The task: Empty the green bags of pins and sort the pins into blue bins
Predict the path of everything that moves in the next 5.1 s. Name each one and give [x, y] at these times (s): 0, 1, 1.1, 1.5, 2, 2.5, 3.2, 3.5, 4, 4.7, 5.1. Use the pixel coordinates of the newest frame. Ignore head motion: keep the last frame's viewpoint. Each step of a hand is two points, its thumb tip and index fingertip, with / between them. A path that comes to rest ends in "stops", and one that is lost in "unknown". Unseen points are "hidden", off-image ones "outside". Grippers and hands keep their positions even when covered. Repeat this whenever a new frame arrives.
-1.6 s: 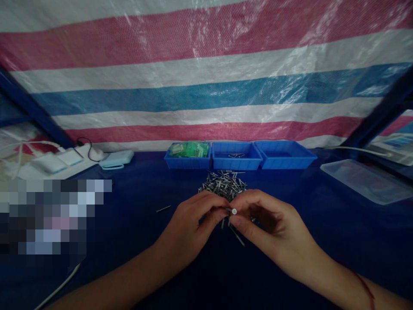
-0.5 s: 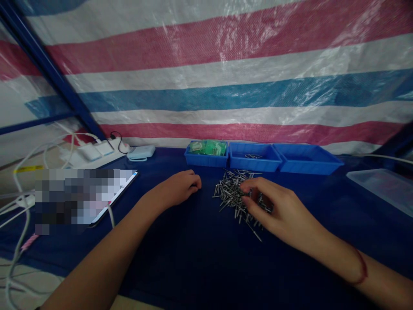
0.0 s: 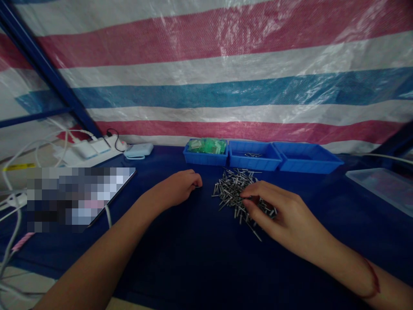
silver metal pin: hidden [245, 194] [245, 195] [245, 197] [247, 193] [242, 192] [261, 145] hidden hidden hidden hidden
left hand: [194, 184]/[201, 189] [246, 201]/[248, 206] [247, 202]/[248, 212] [249, 204]/[251, 210] [245, 199]/[243, 199] [244, 199]/[242, 197] [221, 181]/[225, 177] [216, 194]/[216, 193] [213, 190]/[214, 194] [244, 200]/[246, 204] [248, 205]/[251, 208]
right hand: [249, 204]/[241, 203] [248, 200]/[245, 200] [247, 200]/[244, 201] [246, 201]/[245, 201] [249, 198]/[244, 195] [244, 202]/[237, 200] [264, 152]/[261, 152] [262, 165]/[261, 158] [253, 189]/[248, 188] [249, 203]/[246, 203] [247, 203]/[245, 202]

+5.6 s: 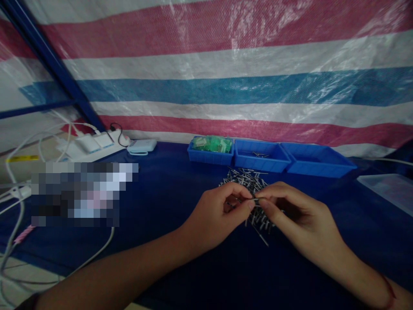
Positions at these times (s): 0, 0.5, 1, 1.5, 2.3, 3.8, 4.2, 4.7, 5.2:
silver metal pin: [254, 199] [253, 198] [262, 143] hidden hidden hidden hidden hidden hidden
left hand: [255, 204]/[254, 205] [255, 205]/[255, 197] [224, 179]/[228, 175] [221, 192]/[222, 186] [253, 197]/[250, 201] [257, 206]/[254, 208] [251, 197]/[248, 197] [250, 196]/[243, 195] [215, 178]/[223, 174]
right hand: [260, 203]/[254, 201] [258, 205]/[250, 206] [265, 146]/[264, 145] [261, 187]/[257, 180] [257, 204]/[252, 204] [257, 203]/[253, 198] [253, 201]/[251, 197] [257, 195]/[252, 198] [256, 155]/[259, 147]

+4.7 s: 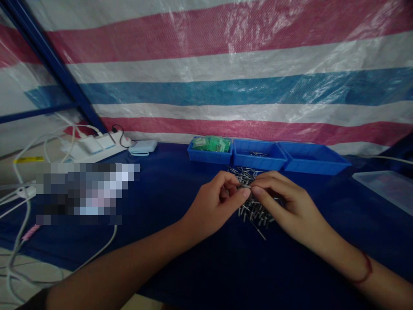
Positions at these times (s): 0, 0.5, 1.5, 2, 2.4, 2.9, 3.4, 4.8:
left hand: [247, 191]/[240, 191] [214, 176]/[222, 172] [218, 184]/[222, 187] [239, 191]/[247, 193] [246, 195]/[248, 182] [249, 195]/[251, 198] [246, 192]/[243, 191] [209, 207]/[209, 208]
right hand: [254, 191]/[250, 193] [254, 154]/[256, 146] [253, 188]/[249, 184] [251, 187]/[246, 187] [249, 193]/[248, 192] [251, 194]/[248, 194] [247, 195]/[241, 195] [260, 184]/[256, 180]

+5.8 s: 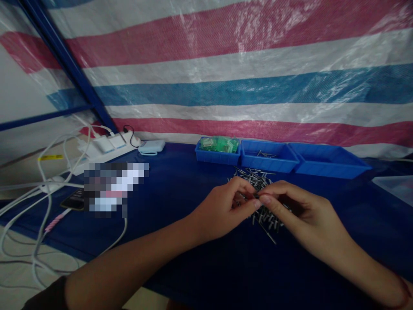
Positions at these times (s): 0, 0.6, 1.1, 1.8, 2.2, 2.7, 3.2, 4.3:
silver metal pin: [257, 197] [257, 197] [259, 193] [274, 144] hidden hidden hidden hidden
left hand: [260, 204]/[257, 199] [262, 203]/[260, 203] [257, 198]/[256, 191] [241, 207]/[236, 197] [232, 201]/[229, 205] [231, 197]/[229, 204] [225, 194]/[227, 194] [254, 195]/[255, 192]
right hand: [260, 200]/[258, 200] [262, 201]/[258, 199] [262, 200]/[258, 199] [277, 148]/[272, 150] [266, 164]/[263, 160] [253, 199]/[250, 201] [254, 200]/[250, 204] [256, 196]/[253, 192]

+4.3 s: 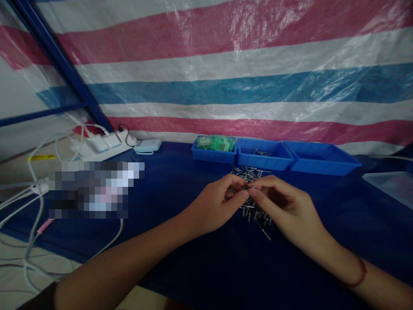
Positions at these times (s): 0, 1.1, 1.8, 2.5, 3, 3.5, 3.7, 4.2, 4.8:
silver metal pin: [248, 187] [248, 190] [251, 185] [252, 185] [264, 161] hidden hidden hidden hidden
left hand: [249, 193]/[250, 190] [251, 195]/[252, 199] [249, 189]/[247, 188] [252, 189]/[246, 188] [249, 191]/[245, 191] [221, 188]/[224, 187] [214, 199]/[217, 198] [223, 188]/[221, 192] [254, 202]/[255, 206]
right hand: [251, 193]/[248, 190] [251, 193]/[248, 188] [253, 190]/[246, 185] [254, 190]/[250, 199] [268, 166]/[265, 167] [262, 152]/[261, 150] [269, 170]/[266, 166] [256, 194]/[251, 191] [256, 200]/[252, 200]

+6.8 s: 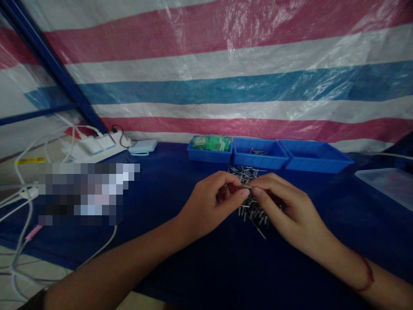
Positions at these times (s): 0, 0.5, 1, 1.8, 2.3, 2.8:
left hand: [246, 193]/[242, 191] [218, 188]/[221, 186] [219, 193]/[218, 194] [245, 194]/[246, 199] [248, 196]/[249, 203] [253, 201]/[250, 206]
right hand: [254, 193]/[243, 191] [260, 152]/[262, 140] [256, 184]/[256, 167] [250, 197]/[246, 194] [250, 195]/[244, 193] [250, 197]/[246, 199]

